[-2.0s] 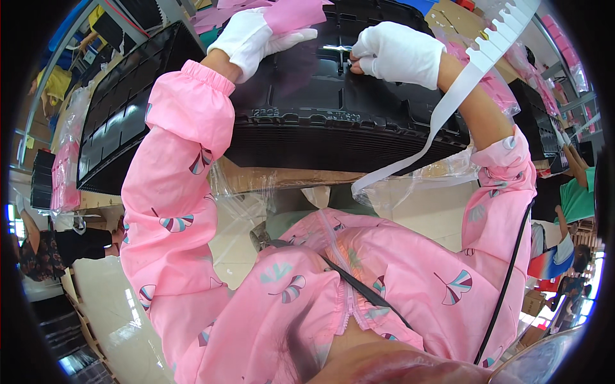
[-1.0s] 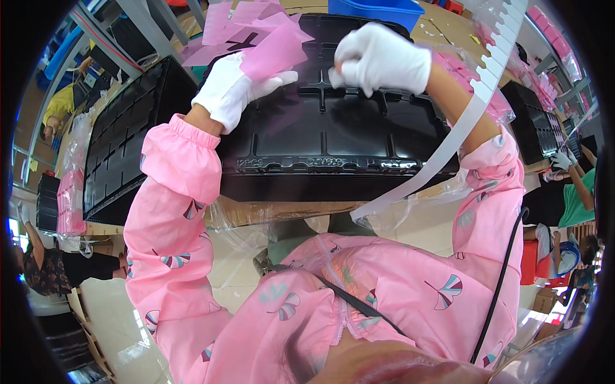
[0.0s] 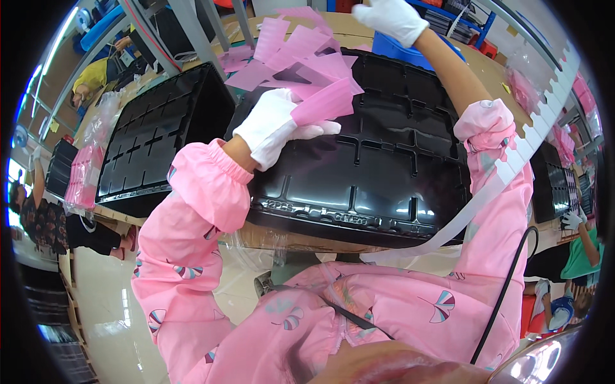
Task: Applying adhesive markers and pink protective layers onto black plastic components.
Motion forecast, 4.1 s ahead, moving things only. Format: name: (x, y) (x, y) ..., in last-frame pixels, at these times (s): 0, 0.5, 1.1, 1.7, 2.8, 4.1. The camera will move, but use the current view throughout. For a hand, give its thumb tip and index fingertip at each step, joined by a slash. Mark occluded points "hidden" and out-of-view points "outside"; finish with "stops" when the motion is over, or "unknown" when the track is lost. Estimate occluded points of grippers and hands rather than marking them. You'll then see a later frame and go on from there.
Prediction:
pink foam sheet with cross cutouts: (300, 65) (296, 75) (287, 69) (309, 57) (381, 81) (364, 122)
left hand: (321, 105)/(329, 106) (329, 102)/(335, 96) (336, 104)/(339, 97) (350, 126)/(326, 109) (318, 114)/(330, 104) (261, 110)/(263, 93)
right hand: (358, 7)/outside (299, 60)/(288, 33) (304, 70)/(281, 44) (292, 28)/(267, 18) (467, 91)/(459, 76) (465, 181)/(462, 173)

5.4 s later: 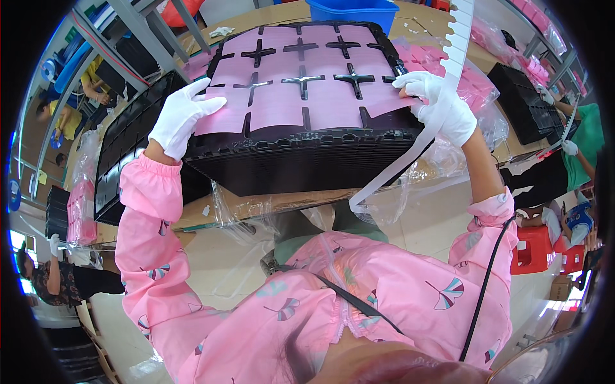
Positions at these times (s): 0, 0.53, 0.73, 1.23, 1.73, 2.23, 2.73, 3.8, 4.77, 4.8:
pink foam sheet with cross cutouts: (302, 73) (291, 72) (288, 74) (289, 73) (293, 74) (294, 75) (298, 74) (308, 80) stops
left hand: (221, 100)/(211, 82) (221, 103)/(211, 80) (217, 106)/(208, 81) (225, 33)/(221, 46) (237, 41)/(228, 31) (233, 48)/(221, 33) (251, 39)/(248, 36) (269, 50)/(254, 38) stops
right hand: (413, 104)/(404, 93) (413, 106)/(406, 99) (414, 104)/(407, 97) (418, 108)/(405, 99) (419, 116)/(407, 104) (420, 116)/(408, 103) (422, 115)/(416, 95) (344, 43)/(353, 38) (336, 40)/(352, 35) (336, 42)/(352, 36)

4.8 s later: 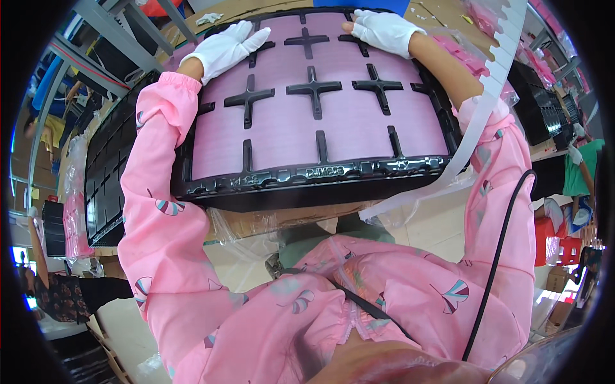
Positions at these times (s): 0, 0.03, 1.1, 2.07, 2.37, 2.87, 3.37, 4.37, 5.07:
left hand: (260, 45)/(244, 27) (258, 45)/(241, 28) (259, 216)/(236, 137) (246, 229)/(219, 150) (249, 237)/(217, 153) (255, 61)/(235, 50) (256, 63)/(245, 37) (260, 60)/(238, 37) (287, 196)/(265, 124)
right hand: (342, 28)/(358, 22) (341, 30)/(358, 22) (423, 175)/(403, 136) (454, 172)/(438, 151) (448, 169)/(433, 147) (383, 38)/(383, 31) (372, 33)/(377, 25) (367, 44)/(374, 34) (435, 144)/(431, 111)

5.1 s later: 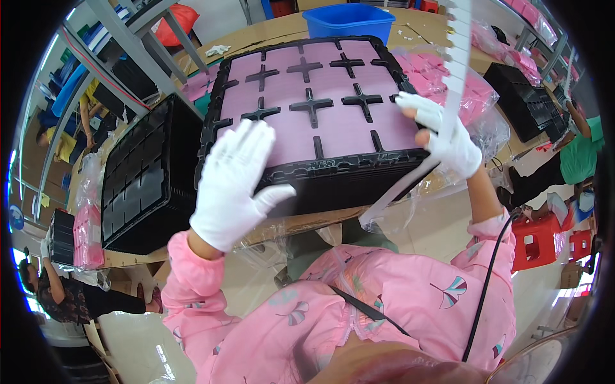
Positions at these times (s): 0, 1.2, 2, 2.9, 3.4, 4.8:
black plastic tray: (310, 101) (137, 138) (135, 168) stops
long white adhesive tab strip: (452, 106) (452, 106) (452, 106) (452, 106) (452, 106) (374, 127)
left hand: (289, 191)/(270, 132) (62, 150)/(65, 141) (104, 212)/(108, 212) (172, 170)/(166, 161) (174, 176)/(168, 167) (392, 73)/(392, 71)
right hand: (413, 141)/(407, 115) (420, 93)/(427, 57) (417, 93)/(414, 67) (409, 108)/(402, 90) (459, 79)/(428, 71) (374, 154)/(366, 150)

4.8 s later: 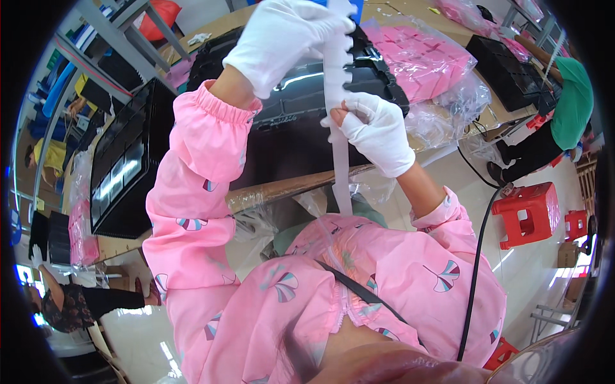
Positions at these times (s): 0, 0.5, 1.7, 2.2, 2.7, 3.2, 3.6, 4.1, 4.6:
long white adhesive tab strip: (335, 86) (343, 107) (310, 95) (306, 98) (310, 93) (316, 94) (313, 104) (361, 64) (334, 68)
small white adhesive tab: hidden hidden (373, 80) (368, 93) (363, 90) stops
small white adhesive tab: hidden hidden hidden hidden hidden hidden (310, 91) (226, 88) (209, 125)
left hand: (343, 27)/(347, 28) (348, 58)/(348, 74) (321, 51)/(324, 70) (319, 53)/(320, 72) (328, 57)/(329, 69) (337, 56)/(334, 74) (328, 59)/(330, 71) (370, 81)/(373, 95) (346, 89)/(349, 104)
right hand: (335, 112)/(328, 110) (353, 91)/(360, 72) (376, 74)/(368, 73) (368, 86)/(363, 84) (365, 62)/(360, 48) (327, 93)/(324, 77) (326, 85)/(318, 80) (230, 79)/(226, 80) (215, 121)/(212, 119)

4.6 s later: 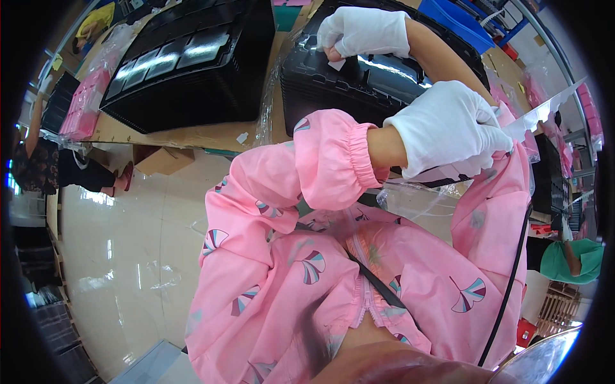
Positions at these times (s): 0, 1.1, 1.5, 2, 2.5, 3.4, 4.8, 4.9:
long white adhesive tab strip: (514, 130) (469, 115) (461, 113) (480, 89) (484, 96) (486, 100) (464, 107) (462, 101)
small white adhesive tab: hidden hidden (490, 115) (467, 30) outside outside outside outside
left hand: (503, 145)/(492, 153) (499, 90)/(490, 90) (482, 86)/(477, 84) (485, 88)/(480, 95) (468, 102)/(467, 106) (467, 102)/(468, 109) (487, 73)/(478, 71) (487, 69)/(478, 69)
right hand: (337, 63)/(330, 58) (475, 117)/(488, 108) (469, 115)/(478, 110) (465, 29)/(461, 21) outside outside (477, 101)/(481, 92) (482, 101)/(484, 88)

